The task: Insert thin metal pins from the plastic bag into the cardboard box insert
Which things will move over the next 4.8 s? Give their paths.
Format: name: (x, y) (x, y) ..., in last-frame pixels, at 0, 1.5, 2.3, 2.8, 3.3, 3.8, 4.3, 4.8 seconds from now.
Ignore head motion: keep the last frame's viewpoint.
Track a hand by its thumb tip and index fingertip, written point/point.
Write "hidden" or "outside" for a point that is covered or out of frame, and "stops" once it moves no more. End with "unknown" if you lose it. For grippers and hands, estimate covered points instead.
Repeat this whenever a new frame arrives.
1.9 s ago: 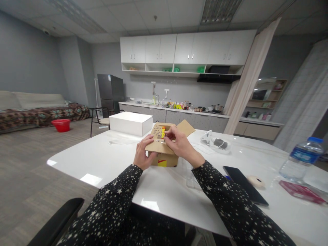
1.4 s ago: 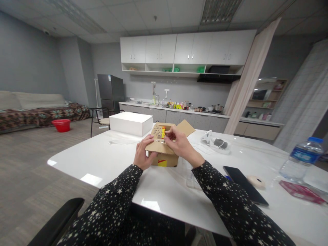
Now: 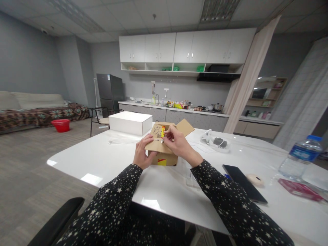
left hand: (155, 150)/(154, 140) (155, 149)/(153, 139) (154, 149)/(153, 140) (157, 148)/(155, 139) (161, 149)/(160, 139) (162, 149)/(161, 140) (164, 149)/(163, 140) (165, 149)/(164, 140)
right hand: (164, 139)/(168, 137) (171, 140)/(170, 141) (172, 139)/(166, 139) (200, 151)/(201, 154) (206, 162)/(201, 161) (207, 162)/(202, 163) (209, 166)/(204, 168) (207, 167)/(205, 166)

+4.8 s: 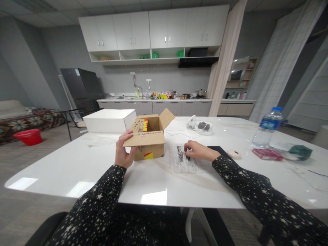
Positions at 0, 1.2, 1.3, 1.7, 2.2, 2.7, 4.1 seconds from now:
thin metal pin: hidden (186, 151) (185, 149) (185, 142) (173, 134) (141, 121) (119, 127)
left hand: (136, 144)/(133, 135) (134, 144)/(131, 135) (134, 144)/(131, 135) (130, 145)/(127, 135) (121, 148)/(118, 136) (121, 147)/(119, 135) (118, 149)/(116, 137)
right hand: (187, 153)/(186, 153) (189, 151)/(185, 151) (188, 150)/(185, 149) (184, 142)/(186, 143) (172, 135)/(174, 124) (140, 118)/(141, 106) (118, 127)/(119, 118)

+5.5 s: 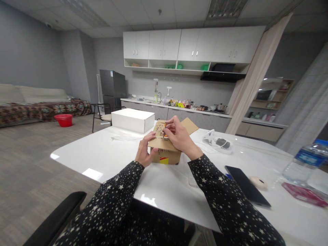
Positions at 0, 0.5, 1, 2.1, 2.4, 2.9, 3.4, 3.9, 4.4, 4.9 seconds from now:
right hand: (164, 130)/(167, 126) (166, 130)/(168, 125) (165, 130)/(168, 126) (166, 130)/(169, 126) (166, 131)/(168, 126) (165, 131)/(166, 126) (166, 131)/(167, 126) (165, 131)/(167, 125) (168, 134)/(168, 130) (169, 136)/(164, 139)

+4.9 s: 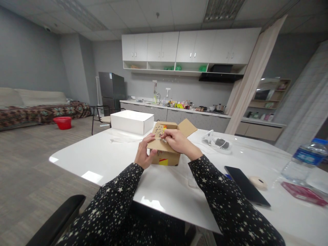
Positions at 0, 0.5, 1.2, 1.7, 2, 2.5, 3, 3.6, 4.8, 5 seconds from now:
left hand: (155, 149)/(155, 139) (156, 149)/(155, 139) (157, 149)/(156, 138) (159, 149)/(158, 139) (164, 149)/(163, 139) (159, 148)/(162, 139) (148, 141)/(153, 140) (149, 141)/(155, 142) stops
right hand: (167, 137)/(162, 141) (170, 136)/(163, 139) (172, 136)/(164, 139) (210, 131)/(203, 137) (223, 143)/(214, 149) (216, 154)/(216, 157) (211, 165)/(208, 166) (213, 163)/(209, 167) (213, 169)/(210, 175) (213, 168)/(207, 170)

